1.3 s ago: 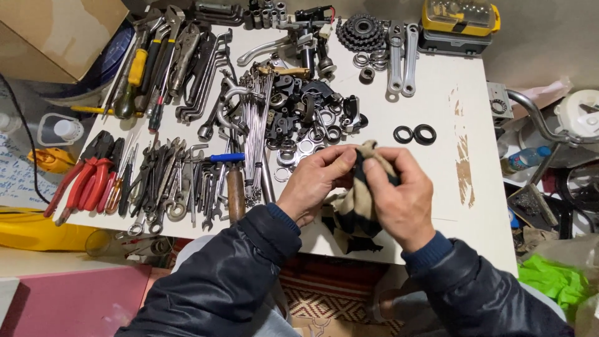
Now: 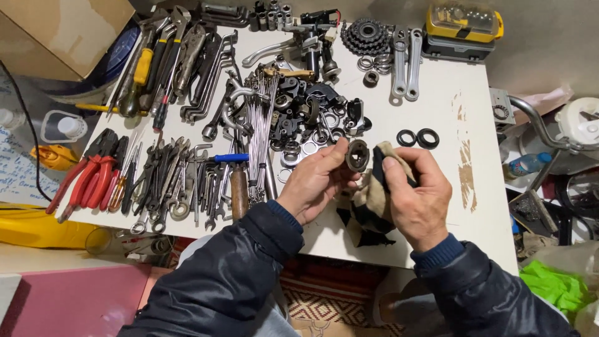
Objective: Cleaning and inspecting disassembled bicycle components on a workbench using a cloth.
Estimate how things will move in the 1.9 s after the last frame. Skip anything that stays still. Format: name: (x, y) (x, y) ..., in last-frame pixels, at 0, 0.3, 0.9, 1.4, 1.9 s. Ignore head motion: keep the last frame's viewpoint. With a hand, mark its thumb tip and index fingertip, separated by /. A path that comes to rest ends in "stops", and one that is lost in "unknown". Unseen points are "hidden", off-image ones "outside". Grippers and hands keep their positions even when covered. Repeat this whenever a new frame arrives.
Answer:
beige and black cloth: (373, 198) (371, 195) (369, 192) (364, 196) (353, 209)
left hand: (345, 139)/(361, 152) (349, 145)/(363, 162) (346, 135)/(356, 162) (351, 141)/(358, 161) (353, 149)/(361, 150)
right hand: (380, 161)/(380, 154) (377, 156)/(377, 151) (381, 159)/(379, 152) (372, 170)/(371, 166) (364, 181)/(366, 182)

